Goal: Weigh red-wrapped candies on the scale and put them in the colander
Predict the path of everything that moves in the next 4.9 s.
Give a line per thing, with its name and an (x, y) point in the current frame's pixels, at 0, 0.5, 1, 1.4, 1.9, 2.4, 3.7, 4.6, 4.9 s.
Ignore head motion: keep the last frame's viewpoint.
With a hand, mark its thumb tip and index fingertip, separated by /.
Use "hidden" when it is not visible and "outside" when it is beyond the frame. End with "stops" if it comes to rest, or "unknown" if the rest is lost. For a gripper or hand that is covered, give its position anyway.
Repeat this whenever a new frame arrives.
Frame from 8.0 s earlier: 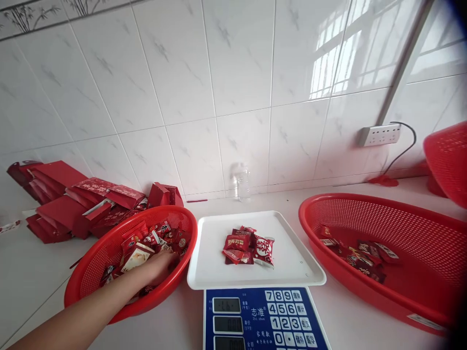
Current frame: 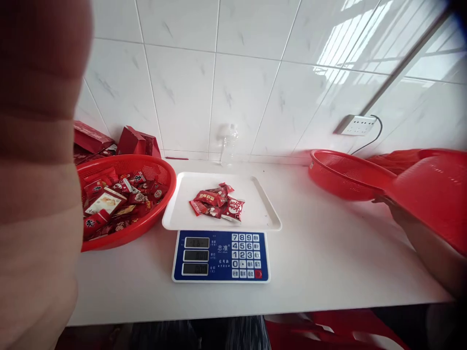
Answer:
red and white candy packet: (233, 208) (233, 208) (233, 208) (224, 208) hidden hidden hidden hidden hidden
dark maroon candy packet: hidden hidden hidden hidden (214, 190) (214, 190) (227, 173) (340, 225) (340, 225)

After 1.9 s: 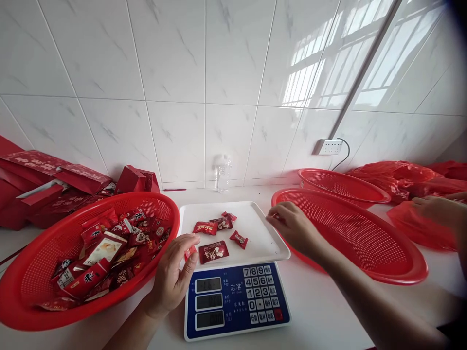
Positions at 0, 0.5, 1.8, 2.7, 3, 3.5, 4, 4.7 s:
dark maroon candy packet: (221, 224) (221, 224) (233, 207) (345, 250) (345, 250) hidden hidden hidden
left hand: (193, 252)/(201, 241) (193, 252)/(200, 239) (193, 254)/(196, 235) (181, 256)/(185, 231) (186, 258)/(188, 233) (194, 254)/(201, 241) (200, 276)/(207, 271) (199, 283)/(205, 285)
right hand: (268, 217)/(268, 221) (245, 233)/(243, 214) (232, 212)/(231, 207) (212, 250)/(202, 236) (202, 257)/(194, 257) (302, 212)/(302, 220) (161, 234)/(152, 220) (152, 269)/(138, 246)

